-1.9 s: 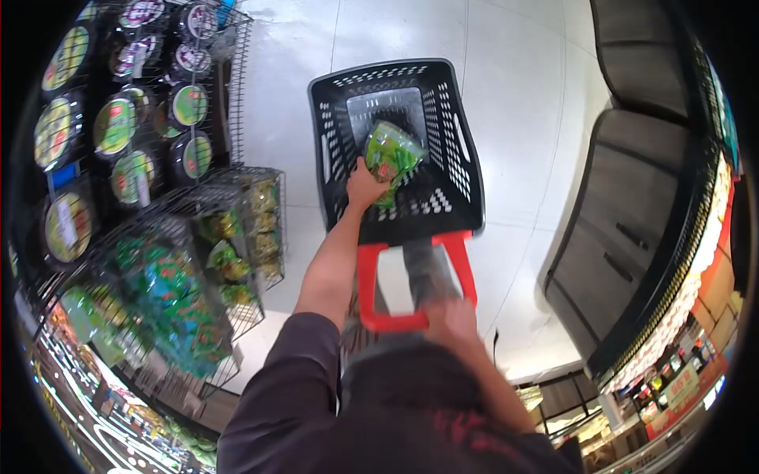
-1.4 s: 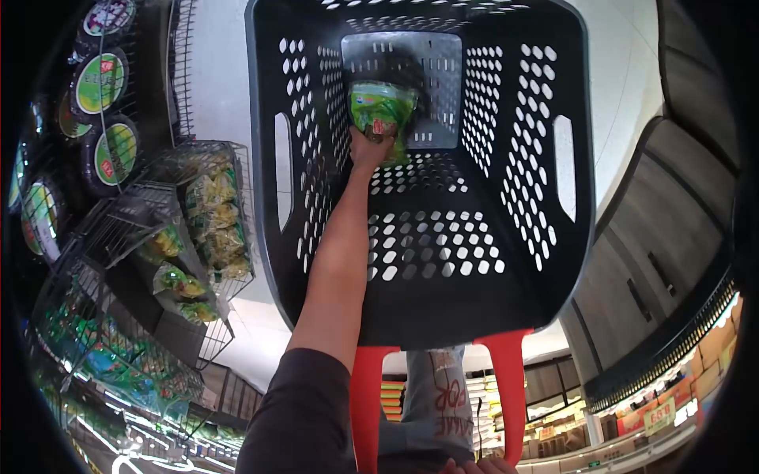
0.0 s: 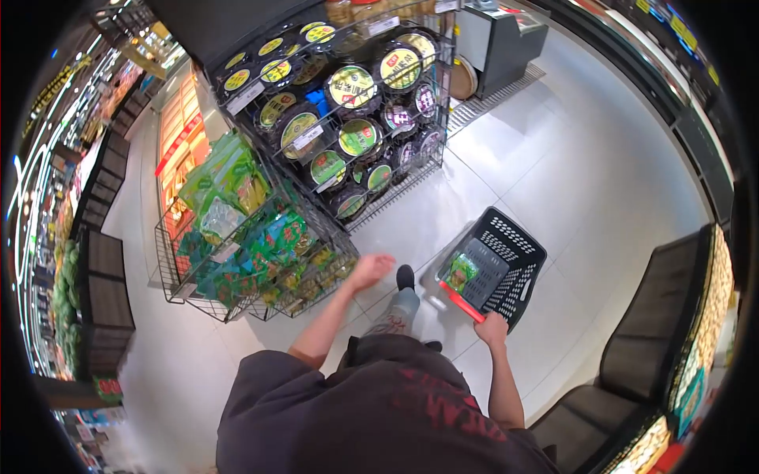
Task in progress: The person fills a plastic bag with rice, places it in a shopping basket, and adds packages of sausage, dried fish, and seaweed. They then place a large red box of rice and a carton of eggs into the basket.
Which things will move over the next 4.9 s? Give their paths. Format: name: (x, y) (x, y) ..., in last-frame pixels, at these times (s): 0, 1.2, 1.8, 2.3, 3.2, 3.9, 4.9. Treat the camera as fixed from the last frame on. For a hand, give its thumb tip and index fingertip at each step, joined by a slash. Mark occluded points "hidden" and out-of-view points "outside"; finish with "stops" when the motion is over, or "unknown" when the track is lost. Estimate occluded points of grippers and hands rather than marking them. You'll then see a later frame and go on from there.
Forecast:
black shopping basket with red handle: (491, 268) (529, 219) (534, 224) (518, 239) (533, 218) (524, 213) (502, 222)
round seaweed pack with large pale yellow label: (301, 134) (386, 127) (547, 208) (513, 254) (503, 253) stops
left hand: (389, 267)/(393, 262) (380, 130)/(387, 109) (546, 198)/(547, 187) (518, 246)/(525, 241) (518, 197)/(520, 199) (356, 99)/(355, 96) (274, 57)/(259, 55)
right hand: (476, 321)/(482, 320) (521, 247)/(524, 249) (525, 248)/(525, 253) (520, 248)/(524, 250) (523, 252)/(525, 256) (535, 254)/(539, 255) (517, 271)/(521, 272)

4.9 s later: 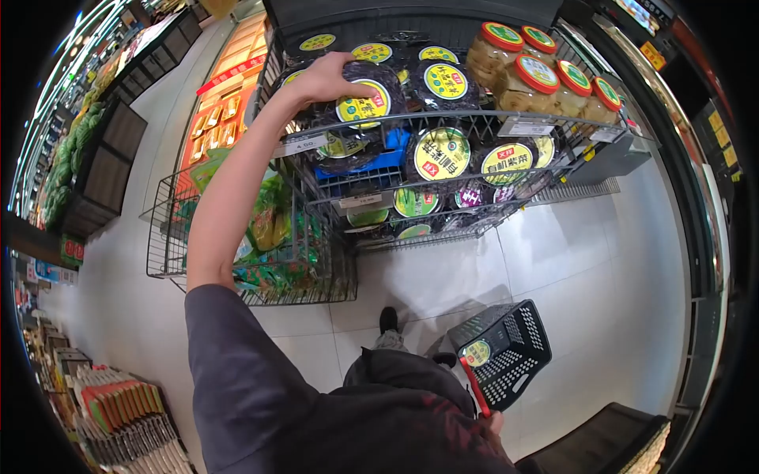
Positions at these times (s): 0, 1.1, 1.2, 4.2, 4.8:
black shopping basket with red handle: (500, 355) (532, 364) (532, 364) hidden (543, 341)
round seaweed pack with small bright yellow label: (363, 101) (573, 384) (561, 385) hidden (562, 335)
left hand: (371, 92)/(352, 67) (543, 385)/(542, 378) (516, 405)/(515, 397) unknown
right hand: (483, 414)/(485, 416) (564, 391)/(563, 389) (555, 390)/(553, 389) unknown

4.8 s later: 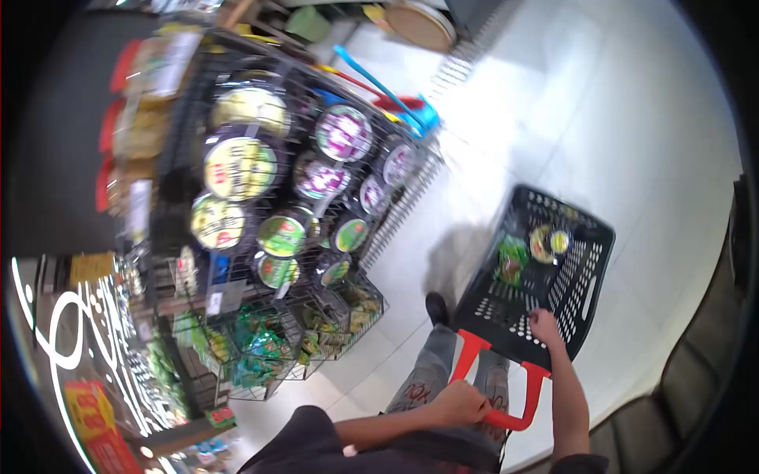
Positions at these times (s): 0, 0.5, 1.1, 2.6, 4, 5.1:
black shopping basket with red handle: (536, 278) (559, 263) (578, 193) (601, 138) (604, 158) (600, 165)
left hand: (485, 406)/(472, 407) (525, 357)/(512, 350) (573, 279)/(561, 274) (640, 177)/(638, 170) unknown
right hand: (531, 320)/(529, 315) (513, 391)/(529, 367) (574, 296)/(581, 300) (635, 209)/(641, 215) (622, 228)/(623, 221) (614, 214)/(621, 220)

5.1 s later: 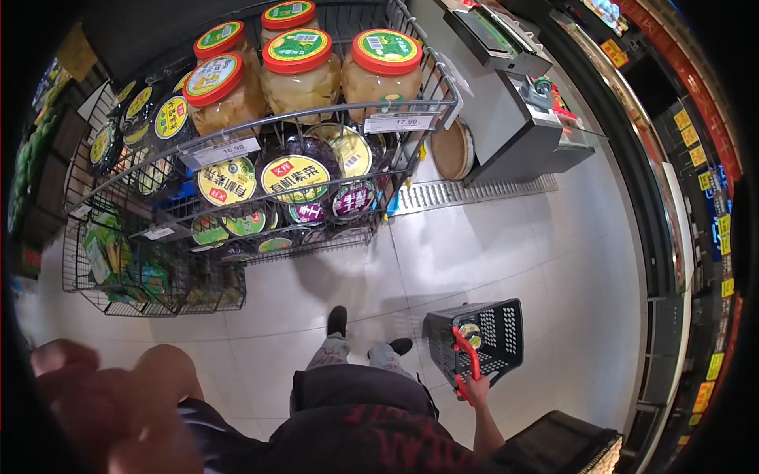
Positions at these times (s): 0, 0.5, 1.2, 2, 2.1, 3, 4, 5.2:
black shopping basket with red handle: (477, 344) (461, 337) (436, 344) (434, 364) (433, 368) (437, 369) (496, 330) (573, 324)
left hand: (176, 430)/(52, 366) (288, 339)/(285, 329) (272, 331)/(270, 333) (297, 372)/(299, 376) (297, 381)/(300, 384) (296, 398)/(297, 398) (313, 335)/(313, 337) (480, 267)/(477, 272)
right hand: (468, 375)/(469, 379) (456, 379)/(456, 386) (411, 402)/(413, 406) (406, 430)/(412, 430) (406, 433)/(412, 432) (405, 423)/(412, 419) (479, 354)/(482, 358) (565, 342)/(562, 349)

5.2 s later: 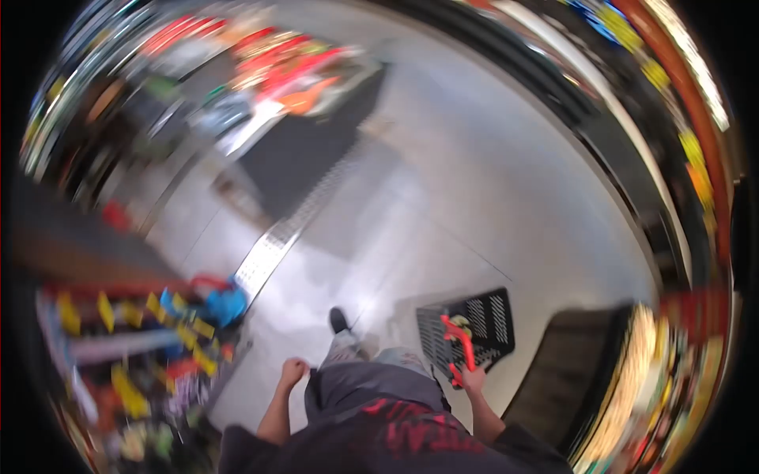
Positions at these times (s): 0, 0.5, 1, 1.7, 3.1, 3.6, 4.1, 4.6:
black shopping basket with red handle: (467, 332) (527, 330) (577, 321) (607, 282) (644, 261) (652, 274) (658, 288) (660, 307)
left hand: (304, 365)/(306, 368) (338, 301)/(336, 304) (465, 255)/(460, 255) (551, 178)/(549, 180) (627, 189)/(625, 190) (643, 219)/(641, 218) (647, 232)/(647, 231) (654, 250)/(654, 249)
right hand: (464, 365)/(466, 372) (495, 357)/(494, 364) (555, 337)/(554, 343) (599, 308)/(598, 309) (642, 267)/(642, 268) (650, 272)/(649, 274) (657, 285)/(656, 287) (659, 303)/(659, 305)

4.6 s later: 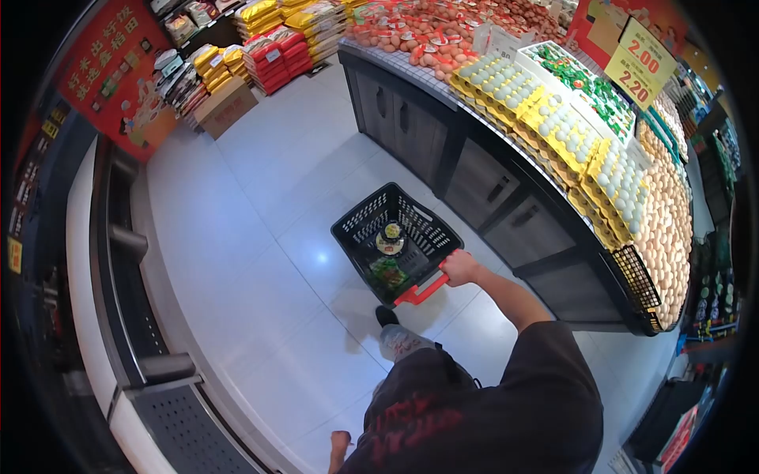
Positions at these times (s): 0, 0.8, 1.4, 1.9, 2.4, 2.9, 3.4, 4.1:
black shopping basket with red handle: (396, 244) (289, 133) (277, 79) (283, 56) (307, 38) (335, 25) (361, 15) (397, 8)
left hand: (346, 435)/(346, 438) (201, 291)/(202, 297) (184, 151)/(182, 158) (192, 132)/(190, 136) (212, 79)/(209, 81) (247, 53)/(244, 54) (286, 24)/(283, 24) (328, 13)/(324, 14)
right hand: (451, 278)/(454, 273) (326, 144)/(326, 142) (289, 92)/(292, 90) (281, 69)/(283, 69) (296, 50)/(300, 50) (323, 34)/(326, 34) (347, 23)/(349, 24) (385, 12)/(386, 13)

